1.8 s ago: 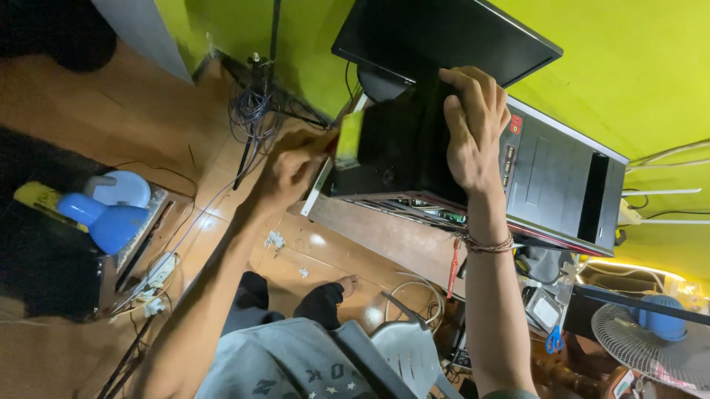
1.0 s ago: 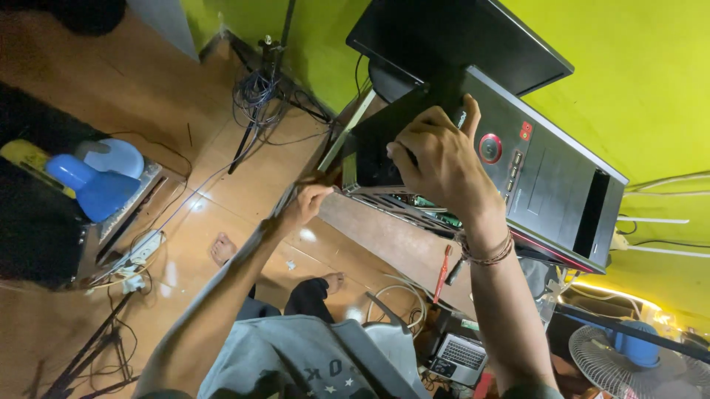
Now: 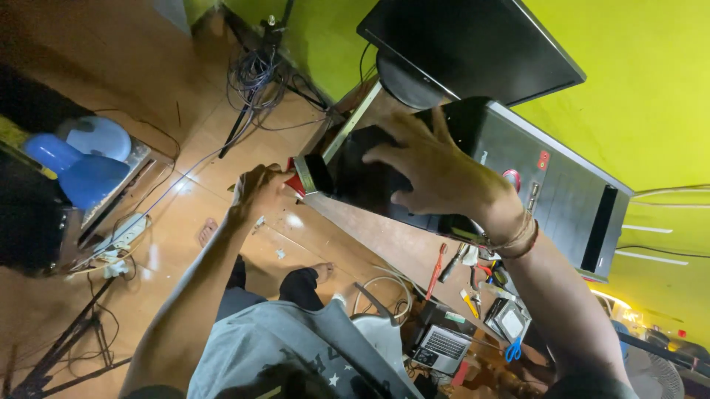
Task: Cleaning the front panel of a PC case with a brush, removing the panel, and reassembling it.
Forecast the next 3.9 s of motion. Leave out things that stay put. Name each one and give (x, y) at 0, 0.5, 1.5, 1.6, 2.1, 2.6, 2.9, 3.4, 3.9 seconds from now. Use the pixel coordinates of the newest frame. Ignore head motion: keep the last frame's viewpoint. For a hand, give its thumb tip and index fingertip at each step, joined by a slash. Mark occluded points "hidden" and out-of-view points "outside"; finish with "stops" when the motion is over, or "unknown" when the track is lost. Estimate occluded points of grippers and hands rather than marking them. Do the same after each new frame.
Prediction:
red-handled paintbrush: (300, 178) (295, 175) (156, 153) (146, 159) (113, 127) (72, 82) (74, 70) (73, 81) (70, 76)
blue desk lamp: (84, 168) (84, 168) (55, 159) (57, 159) outside outside outside outside outside
left hand: (279, 186)/(298, 174) (283, 189)/(283, 173) (71, 167)/(17, 158) (73, 159)/(29, 150) outside outside outside outside outside
right hand: (393, 203)/(368, 160) (414, 148)/(416, 89) (135, 164)/(153, 167) (116, 171)/(141, 174) (85, 141)/(110, 140) (29, 81)/(72, 91) (19, 64)/(100, 78) (21, 78)/(94, 95) (18, 70)/(89, 87)

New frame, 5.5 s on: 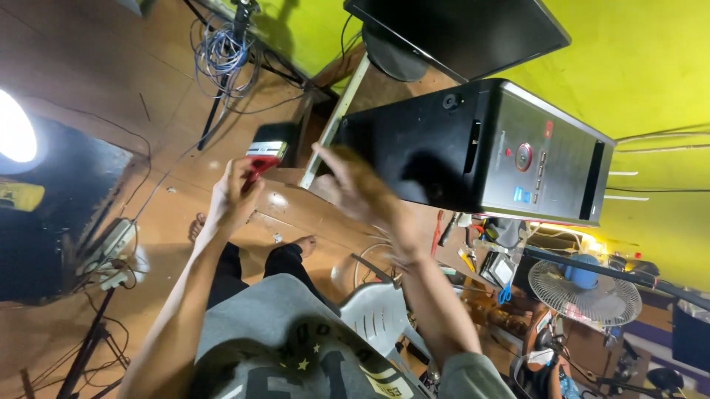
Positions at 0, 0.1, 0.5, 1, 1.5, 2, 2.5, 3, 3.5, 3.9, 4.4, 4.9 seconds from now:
red-handled paintbrush: (263, 158) (265, 171) (329, 188) (372, 136) (424, 122) (397, 141) (311, 174) (311, 167) (323, 146) (324, 169) (392, 168) (436, 101)
left hand: (264, 182)/(252, 161) (261, 195)/(252, 177) (317, 209)/(314, 192) (354, 149)/(364, 135) (388, 145)/(401, 128) (365, 158)/(376, 148) (294, 178)/(307, 171) (297, 164)/(307, 163) (310, 147)/(307, 155) (306, 165)/(319, 164) (364, 171)/(373, 166) (402, 112)/(418, 97)
right hand: (325, 177)/(314, 144) (383, 166)/(380, 130) (475, 97)/(471, 93) (498, 78)/(483, 51) (518, 76)/(490, 54) (526, 78)/(484, 69) (492, 88)/(463, 94) (445, 117)/(437, 114) (445, 112)/(434, 109) (447, 111)/(434, 107) (531, 88)/(475, 75) (546, 86)/(487, 68)

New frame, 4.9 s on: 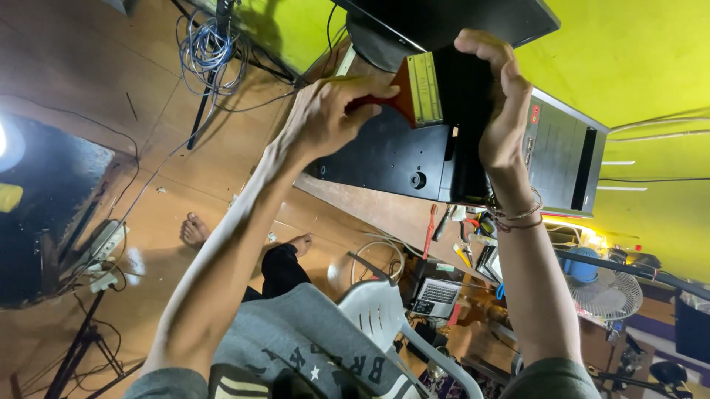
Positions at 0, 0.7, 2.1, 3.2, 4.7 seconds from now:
red-handled paintbrush: (410, 92) (298, 134) (336, 255) (327, 345) (359, 350)
left hand: (376, 105)/(392, 88) (298, 142)/(299, 145) (334, 297)/(324, 261) (323, 390)/(312, 356) (359, 368)/(352, 352)
right hand: (516, 68)/(457, 52) (434, 87)/(409, 91) (416, 296)/(402, 292) (324, 365)/(315, 351) (376, 386)/(366, 369)

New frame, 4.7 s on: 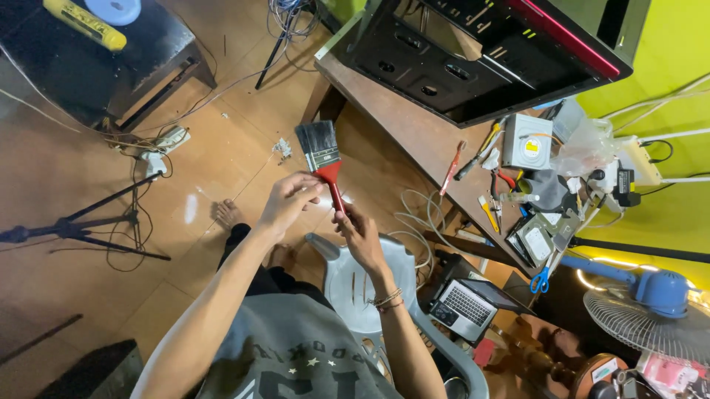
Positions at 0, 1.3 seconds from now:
red-handled paintbrush: (327, 168) (387, 119)
left hand: (322, 185)/(321, 180) (307, 158)/(308, 160)
right hand: (335, 211)/(332, 206) (406, 141)/(411, 133)

